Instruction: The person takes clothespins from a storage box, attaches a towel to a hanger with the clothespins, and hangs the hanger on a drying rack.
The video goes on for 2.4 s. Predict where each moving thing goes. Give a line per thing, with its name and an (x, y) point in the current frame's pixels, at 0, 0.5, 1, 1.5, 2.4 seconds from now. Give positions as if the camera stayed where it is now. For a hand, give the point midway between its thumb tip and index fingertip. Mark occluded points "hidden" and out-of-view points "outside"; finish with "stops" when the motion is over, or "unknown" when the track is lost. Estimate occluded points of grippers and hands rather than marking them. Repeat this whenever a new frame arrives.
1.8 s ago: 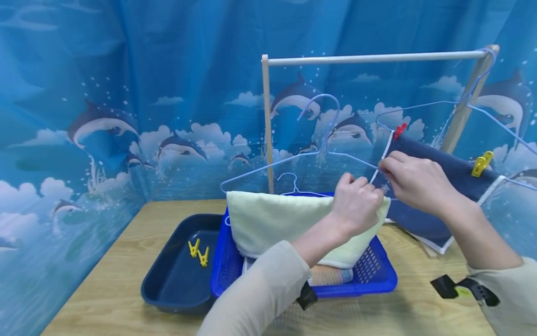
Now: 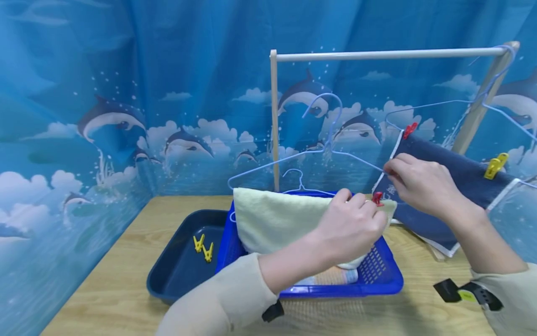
pale yellow towel: (295, 219) (328, 238) (311, 229) stops
left hand: (376, 218) (328, 211) (281, 194) (228, 190) (205, 212)

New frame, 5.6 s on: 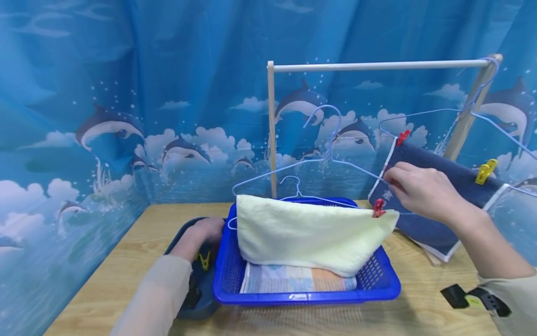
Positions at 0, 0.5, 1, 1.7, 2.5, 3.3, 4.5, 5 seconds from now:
red clothespin: hidden (210, 235) hidden hidden (217, 209) hidden (252, 200) (247, 206)
left hand: (223, 242) (214, 226) (209, 220) (206, 215) (219, 215) (241, 212) (251, 205) (247, 209)

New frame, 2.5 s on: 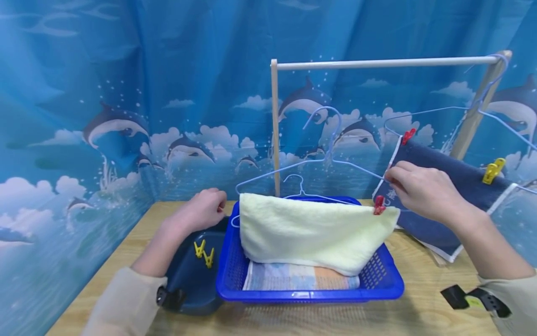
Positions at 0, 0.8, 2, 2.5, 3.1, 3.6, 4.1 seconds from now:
red clothespin: (221, 207) hidden (255, 199) (250, 205) (249, 203) (248, 200) hidden
left hand: (222, 213) (244, 211) (254, 203) (250, 208) (249, 200) (246, 199) (243, 207)

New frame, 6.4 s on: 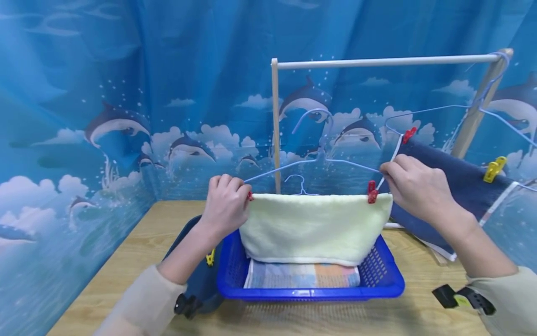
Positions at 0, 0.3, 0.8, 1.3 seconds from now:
pale yellow towel: (314, 229) (314, 229) (324, 223) (347, 213)
light blue wire hanger: (321, 159) (322, 155) (336, 140) (368, 123)
red clothespin: (373, 192) (373, 194) (391, 186) (424, 179)
red clothespin: (250, 196) (250, 196) (260, 184) (283, 164)
left hand: (249, 193) (250, 192) (251, 182) (256, 178)
right hand: (384, 175) (384, 174) (404, 160) (443, 150)

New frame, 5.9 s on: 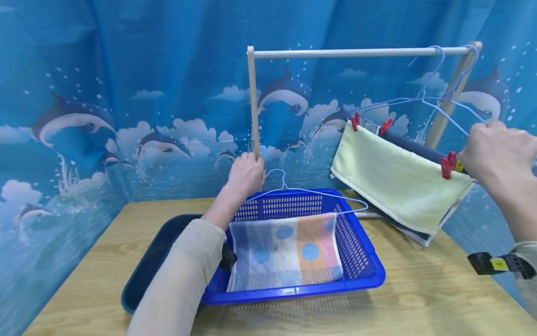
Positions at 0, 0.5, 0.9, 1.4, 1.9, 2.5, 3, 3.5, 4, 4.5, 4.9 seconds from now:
red clothespin: (448, 165) (451, 167) (456, 165) (461, 164) stops
light blue wire hanger: (284, 188) (284, 188) (284, 188) (284, 188) (284, 188) (284, 188) (284, 188) (287, 182) (295, 192) (296, 195) (294, 186)
left hand: (263, 165) (261, 167) (248, 191) (226, 229) (217, 250) stops
right hand: (480, 154) (478, 149) (437, 159) (371, 184) (340, 192) (332, 191) (331, 196) (334, 201) (344, 201) stops

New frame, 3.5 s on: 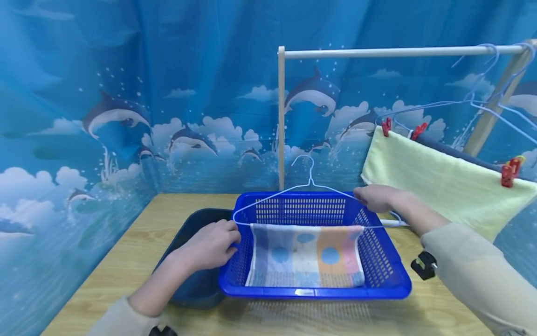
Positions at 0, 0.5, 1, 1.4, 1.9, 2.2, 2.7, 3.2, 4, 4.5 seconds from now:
light blue wire hanger: (310, 183) (318, 194) (319, 197) (317, 188) (325, 176) (330, 166) (339, 156) (347, 149) (350, 150) (351, 152)
pastel checked towel with blue dots: (305, 256) (306, 260) (306, 261) (305, 260) (305, 251) (304, 247) (306, 243) (307, 230) (311, 232) (312, 233)
left hand: (236, 248) (236, 247) (237, 247) (236, 247) (236, 246) (233, 242) (220, 227) (213, 217) (219, 231) (220, 238)
right hand: (359, 205) (370, 206) (373, 208) (374, 204) (380, 199) (384, 193) (396, 187) (402, 185) stops

